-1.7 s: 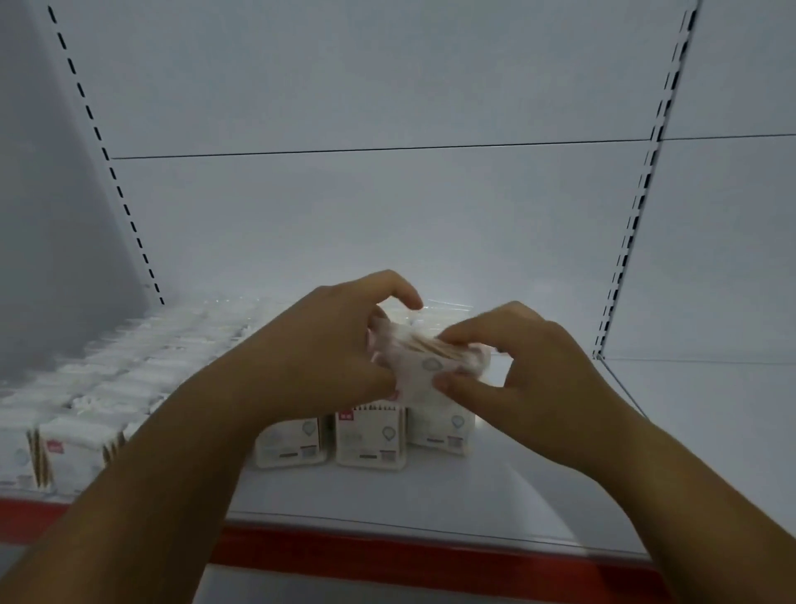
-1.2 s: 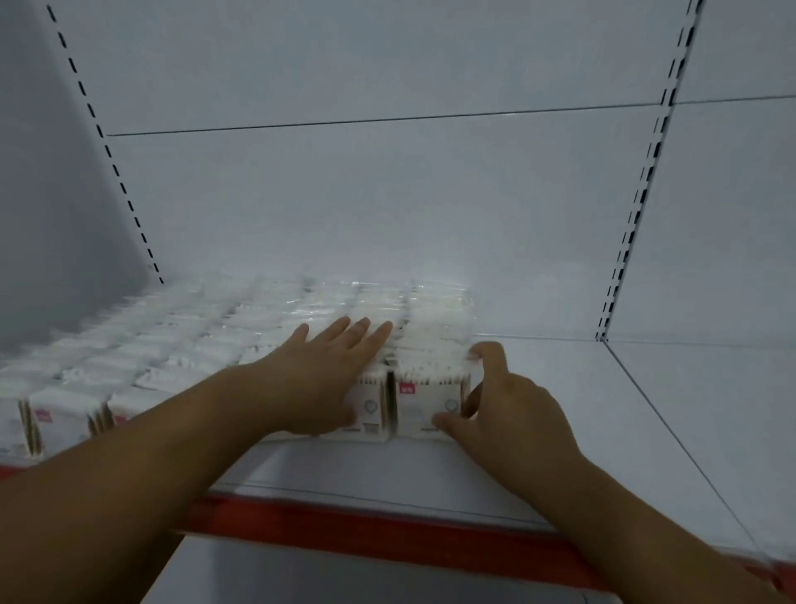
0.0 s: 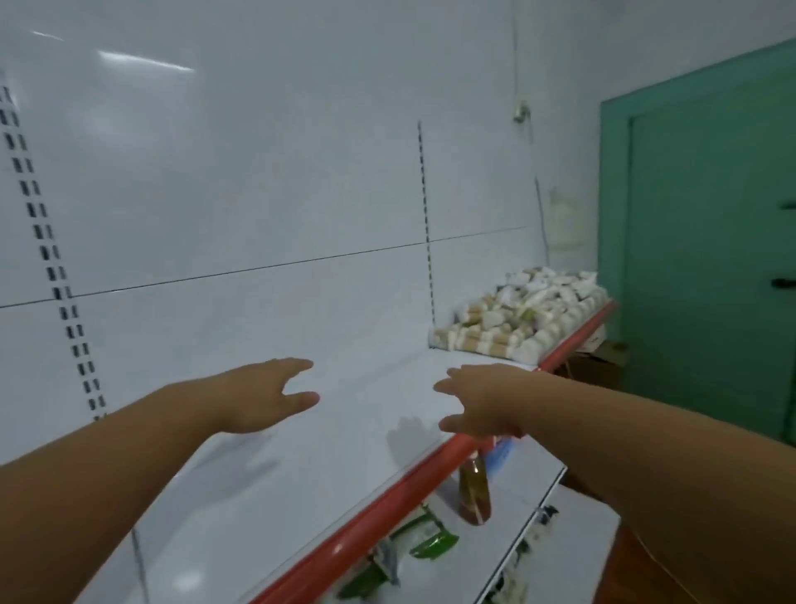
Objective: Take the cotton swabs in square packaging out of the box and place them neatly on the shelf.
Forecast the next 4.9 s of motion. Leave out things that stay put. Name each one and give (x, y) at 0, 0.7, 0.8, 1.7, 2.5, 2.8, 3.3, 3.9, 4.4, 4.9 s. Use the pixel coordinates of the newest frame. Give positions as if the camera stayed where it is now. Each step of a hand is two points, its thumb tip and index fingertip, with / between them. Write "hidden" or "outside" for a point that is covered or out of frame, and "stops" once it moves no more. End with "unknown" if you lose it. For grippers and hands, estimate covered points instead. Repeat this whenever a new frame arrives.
square white cotton swab packet: hidden hidden hidden (530, 275) (508, 271) (513, 258) (500, 261) (507, 335) outside hidden
square white cotton swab packet: hidden hidden hidden hidden (532, 279) (528, 268) (516, 267) (524, 331) (375, 579) hidden
square white cotton swab packet: hidden hidden hidden hidden hidden hidden (545, 260) (522, 324) (346, 537) outside
left hand: (315, 393)/(311, 358) (498, 318)/(494, 300) (502, 307)/(495, 294) (526, 271)/(519, 273) (506, 270)/(506, 272) (525, 268)/(514, 263) (515, 268)/(496, 267) (527, 330)/(485, 332) (383, 543)/(283, 581) unknown
right hand: (437, 420)/(429, 376) (594, 317)/(579, 297) (587, 295)/(578, 279) (532, 269)/(529, 268) (535, 267)/(532, 271) (532, 263)/(525, 260) (532, 259)/(537, 256) (524, 296)/(509, 278) (353, 505)/(348, 482) outside

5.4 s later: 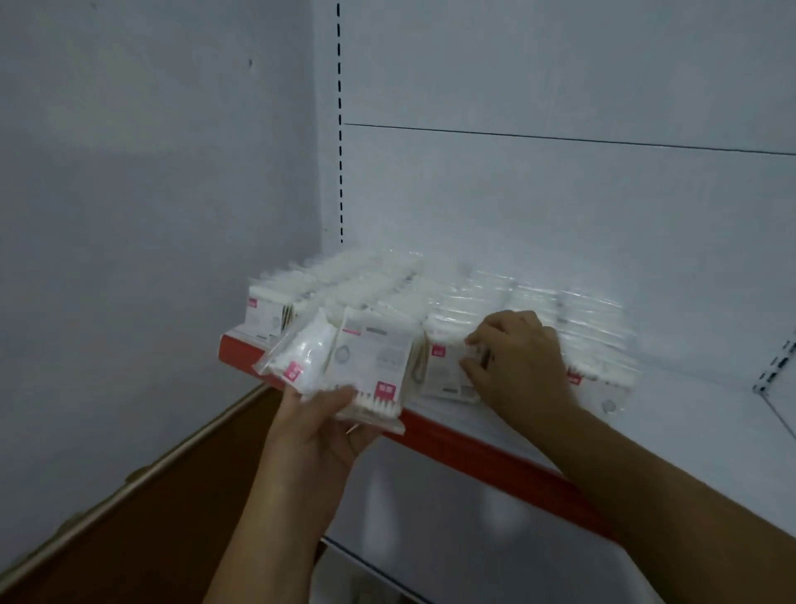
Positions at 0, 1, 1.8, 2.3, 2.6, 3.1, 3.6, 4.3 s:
square white cotton swab packet: (301, 351) (454, 311) (514, 320) (521, 386) (521, 388) hidden hidden hidden
square white cotton swab packet: (369, 367) (600, 324) (585, 389) (580, 400) (569, 403) hidden hidden hidden
square white cotton swab packet: (454, 369) (435, 355) (435, 355) (435, 355) (435, 355) hidden hidden hidden
left hand: (364, 392)/(348, 336) (465, 337)/(463, 308) (524, 343)/(519, 309) (535, 388)/(543, 310) (540, 394)/(545, 319) outside unknown
right hand: (469, 365)/(473, 348) (596, 333)/(617, 325) (560, 320)/(591, 264) (578, 412)/(593, 357) (565, 404)/(579, 349) outside unknown

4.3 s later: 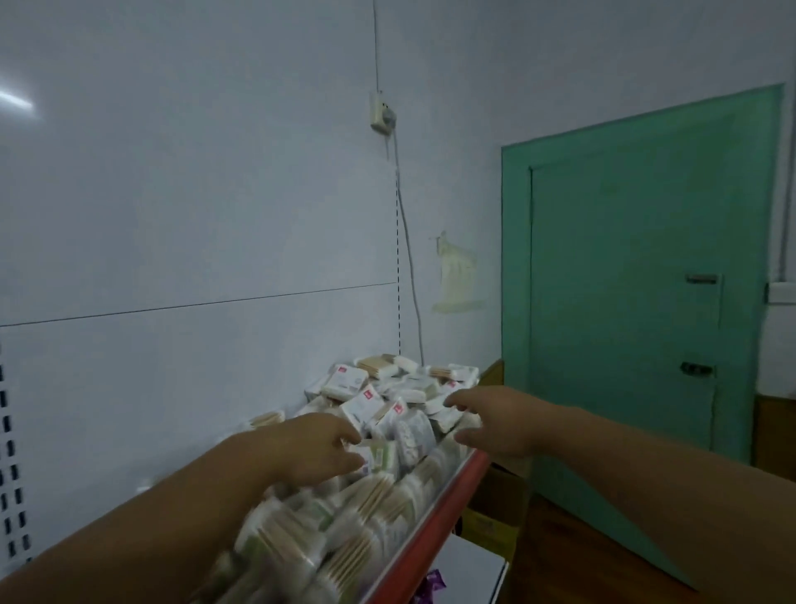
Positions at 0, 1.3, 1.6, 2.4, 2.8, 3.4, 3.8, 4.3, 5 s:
square white cotton swab packet: (362, 410) (358, 367) (324, 361) outside hidden hidden hidden hidden hidden
square white cotton swab packet: hidden (363, 387) (362, 366) hidden hidden hidden hidden hidden hidden
square white cotton swab packet: hidden (416, 431) (416, 431) outside hidden hidden hidden hidden hidden
left hand: (365, 455)/(363, 434) (348, 381)/(363, 373) (320, 380)/(327, 370) outside unknown
right hand: (451, 433)/(441, 399) (362, 359)/(359, 359) (399, 411)/(382, 397) (192, 582)/(248, 575) unknown

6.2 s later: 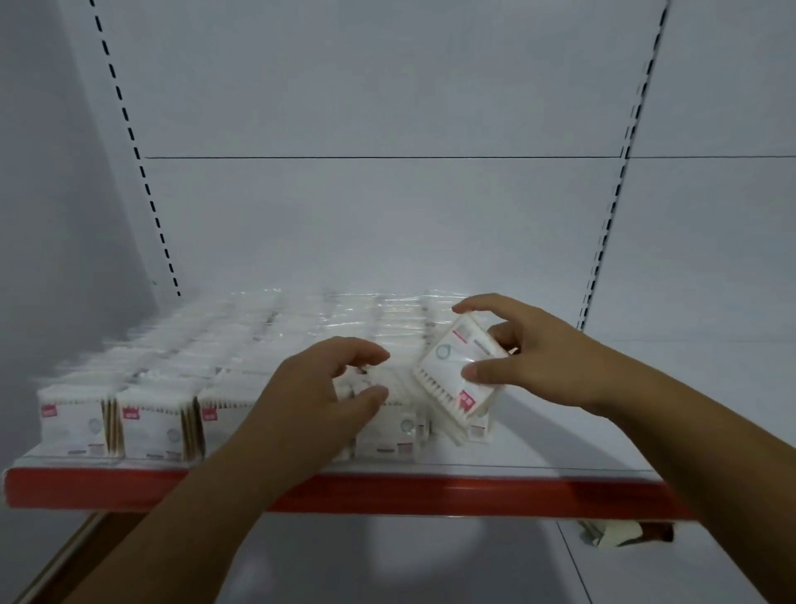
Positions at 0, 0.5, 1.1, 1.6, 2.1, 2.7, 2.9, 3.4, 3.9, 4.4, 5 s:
square white cotton swab packet: (458, 370) (463, 415) (495, 425) hidden hidden hidden hidden hidden hidden hidden hidden
left hand: (386, 385)/(393, 357) (407, 430)/(404, 340) (513, 380)/(497, 291) outside outside outside outside outside outside outside outside
right hand: (462, 377)/(452, 325) (454, 430)/(489, 419) (549, 406)/(557, 412) outside outside outside outside outside outside outside outside

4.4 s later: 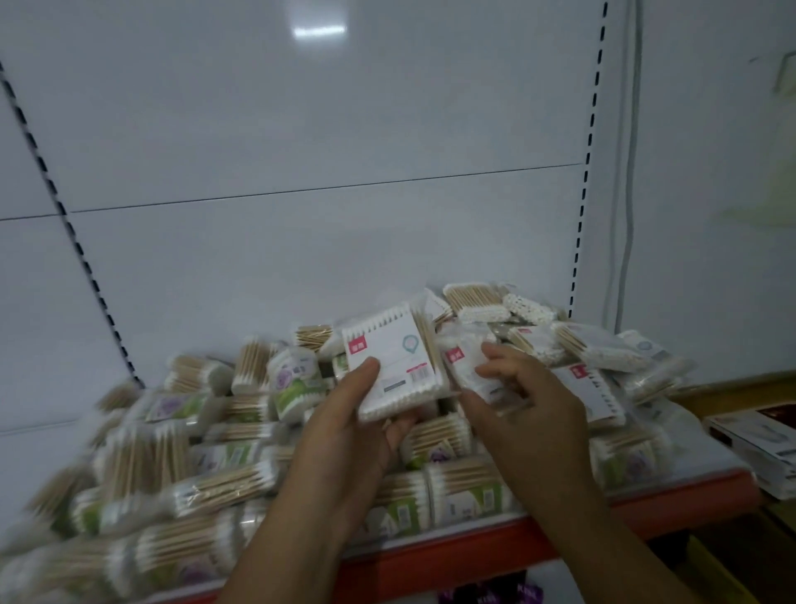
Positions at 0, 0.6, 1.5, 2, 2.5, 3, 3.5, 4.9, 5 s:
square white cotton swab packet: (392, 361) (263, 327) hidden hidden hidden outside hidden outside outside
square white cotton swab packet: (474, 364) (317, 336) hidden hidden hidden hidden hidden outside outside
square white cotton swab packet: hidden (403, 365) hidden hidden outside outside hidden hidden hidden
left hand: (387, 360)/(410, 351) (253, 327)/(297, 310) unknown
right hand: (458, 393)/(469, 372) (428, 366)/(398, 343) unknown

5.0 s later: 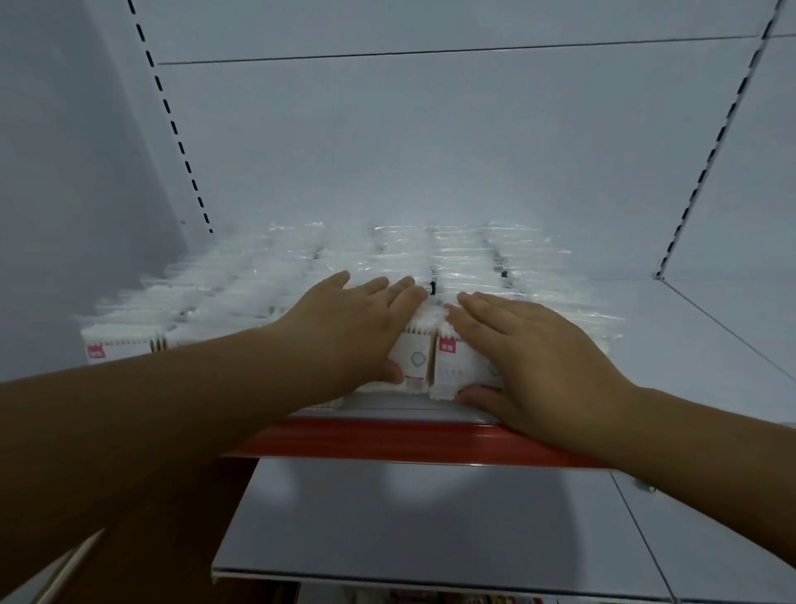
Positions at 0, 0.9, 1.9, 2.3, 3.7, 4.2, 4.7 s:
square white cotton swab packet: (404, 359) (473, 374) hidden hidden hidden hidden hidden
square white cotton swab packet: (461, 362) (541, 381) hidden hidden hidden hidden hidden
left hand: (409, 372)/(423, 278) (484, 388)/(484, 287) outside outside outside outside outside
right hand: (469, 412)/(459, 321) (524, 395)/(513, 281) unknown

